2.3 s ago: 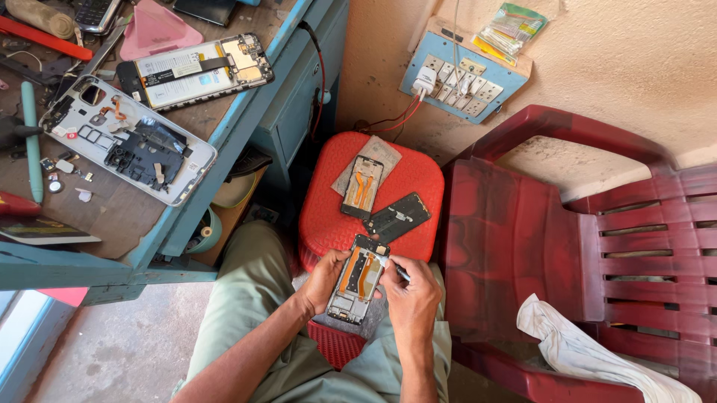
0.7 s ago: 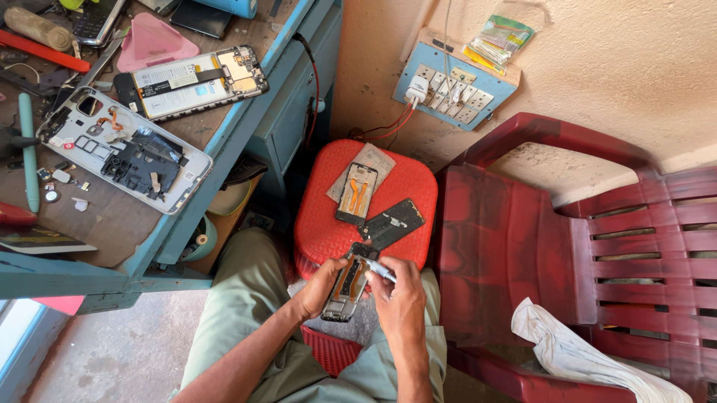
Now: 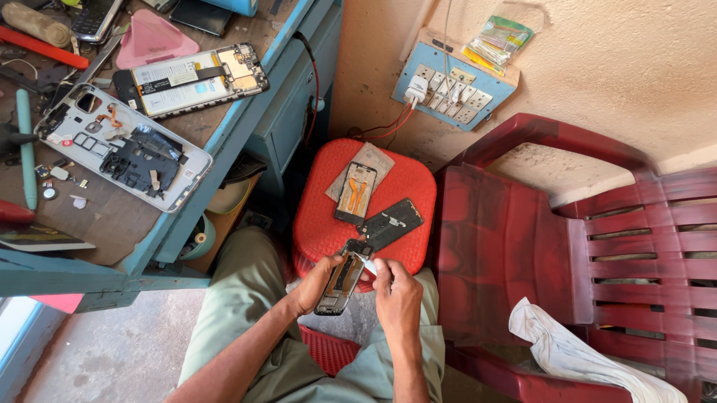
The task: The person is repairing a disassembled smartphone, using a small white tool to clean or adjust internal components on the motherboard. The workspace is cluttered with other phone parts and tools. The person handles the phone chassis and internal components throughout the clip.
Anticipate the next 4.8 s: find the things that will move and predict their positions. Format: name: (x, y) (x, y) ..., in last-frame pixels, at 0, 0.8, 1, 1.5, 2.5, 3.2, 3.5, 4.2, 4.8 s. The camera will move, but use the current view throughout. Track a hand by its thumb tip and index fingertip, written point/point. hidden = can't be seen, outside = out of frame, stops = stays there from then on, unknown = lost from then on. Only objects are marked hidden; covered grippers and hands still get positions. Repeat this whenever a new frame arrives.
right hand: (378, 263)/(375, 264) (373, 262)/(383, 254) (373, 261)/(377, 256) (369, 263)/(375, 257) (365, 266)/(368, 259) (365, 262)/(369, 255) (358, 268)/(364, 256) (380, 272)/(385, 263) (379, 272)/(383, 262)

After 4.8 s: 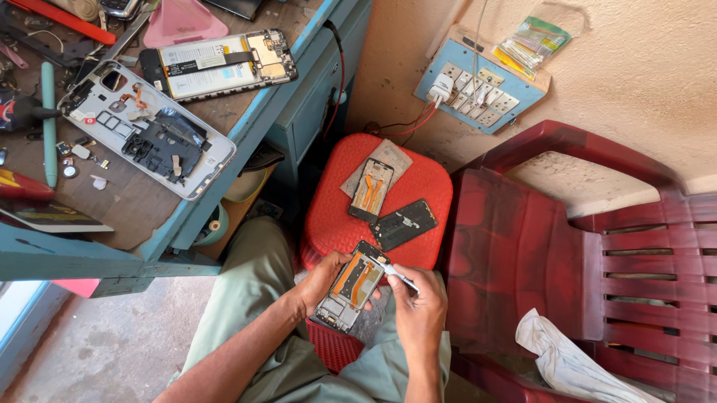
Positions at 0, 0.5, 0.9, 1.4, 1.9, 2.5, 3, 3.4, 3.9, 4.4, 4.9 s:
open phone chassis with orange flex cables: (351, 288) (350, 290) (348, 285) (342, 287) (341, 288) (350, 288) (350, 285) (347, 281) (350, 274) (352, 272) (356, 277)
small white precision tool: (395, 274) (381, 269) (378, 270) (372, 270) (372, 270) (420, 276) (437, 248) (424, 230) (423, 229) (423, 227) (406, 256)
left hand: (349, 256)/(380, 273) (350, 259)/(377, 274) (351, 263)/(370, 263) (348, 263)/(359, 276) (347, 261)/(361, 277) (350, 251)/(383, 266) (355, 252)/(369, 261) (348, 245)/(360, 259) (353, 243)/(358, 246) (358, 245)/(349, 218) (359, 255)/(372, 248)
right hand: (392, 275)/(397, 265) (380, 272)/(380, 262) (380, 269)/(387, 265) (371, 275)/(375, 265) (377, 279)/(374, 263) (421, 280)/(424, 275) (434, 246)/(437, 242) (421, 225)/(428, 222) (420, 223)/(426, 221) (419, 221)/(426, 219) (411, 262)/(413, 254)

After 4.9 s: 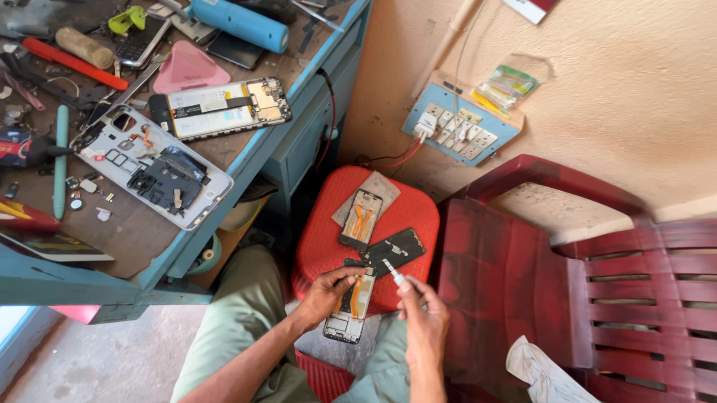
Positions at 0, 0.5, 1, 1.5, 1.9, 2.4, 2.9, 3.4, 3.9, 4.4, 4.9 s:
small white precision tool: (399, 279) (377, 297) (374, 299) (376, 301) (380, 303) stops
left hand: (354, 279)/(366, 272) (354, 280)/(363, 279) stops
right hand: (404, 285)/(405, 277) (386, 301)/(380, 297) (381, 302)/(378, 298) (377, 305)/(379, 298) (381, 305)/(383, 297) (382, 303)/(383, 295) (385, 303)/(387, 295) (383, 302)/(386, 294) stops

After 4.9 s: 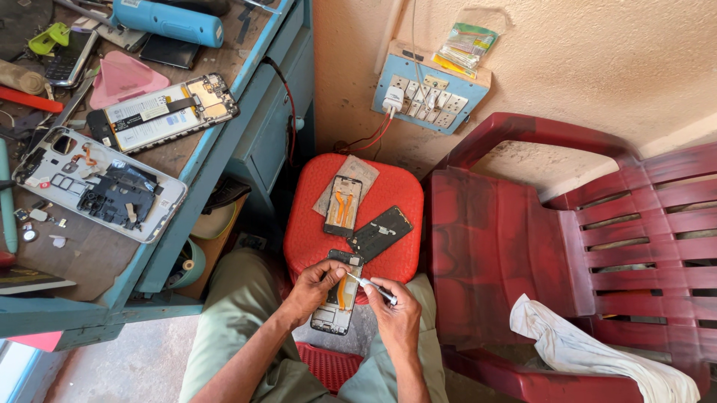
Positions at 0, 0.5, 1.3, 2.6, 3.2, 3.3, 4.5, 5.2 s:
right hand: (368, 287)/(373, 278) (367, 288)/(373, 280) (379, 281)/(387, 275) (376, 281)/(385, 274) (372, 281)/(380, 274) (372, 281)/(380, 273) (369, 272)/(384, 263) (371, 270)/(386, 261)

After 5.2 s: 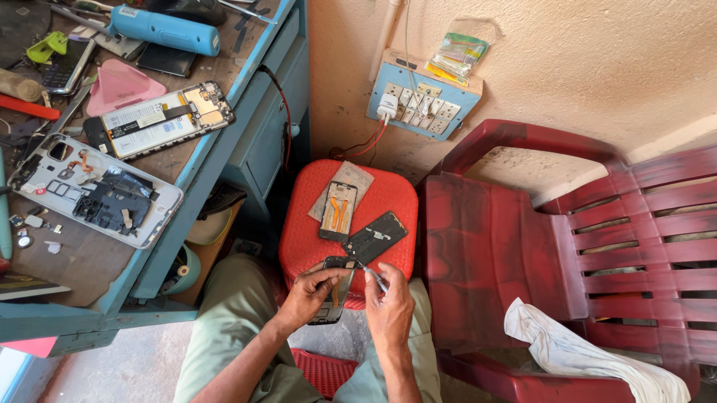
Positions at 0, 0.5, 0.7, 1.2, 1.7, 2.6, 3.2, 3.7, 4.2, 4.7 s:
small white precision tool: (375, 279) (374, 276) (374, 278) (374, 278) (373, 279) (377, 281) (392, 258) (379, 254) (371, 275) (361, 288)
right hand: (368, 273)/(382, 264) (364, 278)/(383, 263) (366, 274)/(381, 262) (367, 275)/(381, 265) (366, 278)/(379, 262) (370, 274)/(381, 270) (386, 255)/(392, 248) (375, 250)/(381, 244) (377, 276)/(374, 275) (369, 286)/(364, 289)

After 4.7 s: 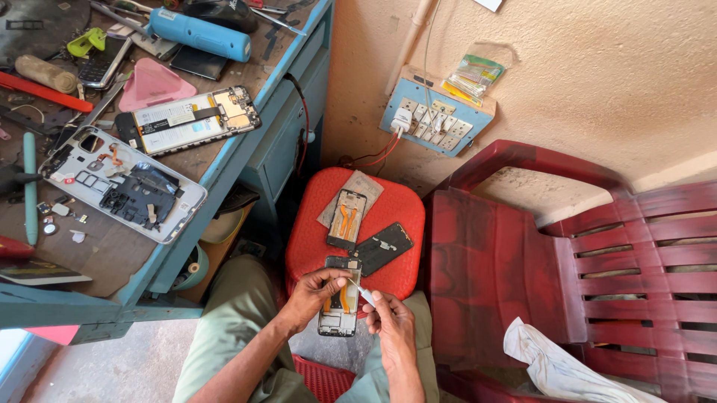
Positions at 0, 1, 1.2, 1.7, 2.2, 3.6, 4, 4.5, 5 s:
left hand: (343, 280)/(352, 277) (340, 279)/(347, 275) (340, 281)/(348, 276) (337, 288)/(350, 278) (340, 289)/(351, 278) (334, 293)/(350, 280) stops
right hand: (376, 294)/(370, 296) (372, 293)/(371, 289) (374, 291)/(376, 286) (363, 285)/(371, 279) (359, 285)/(366, 277) (356, 281)/(366, 276) stops

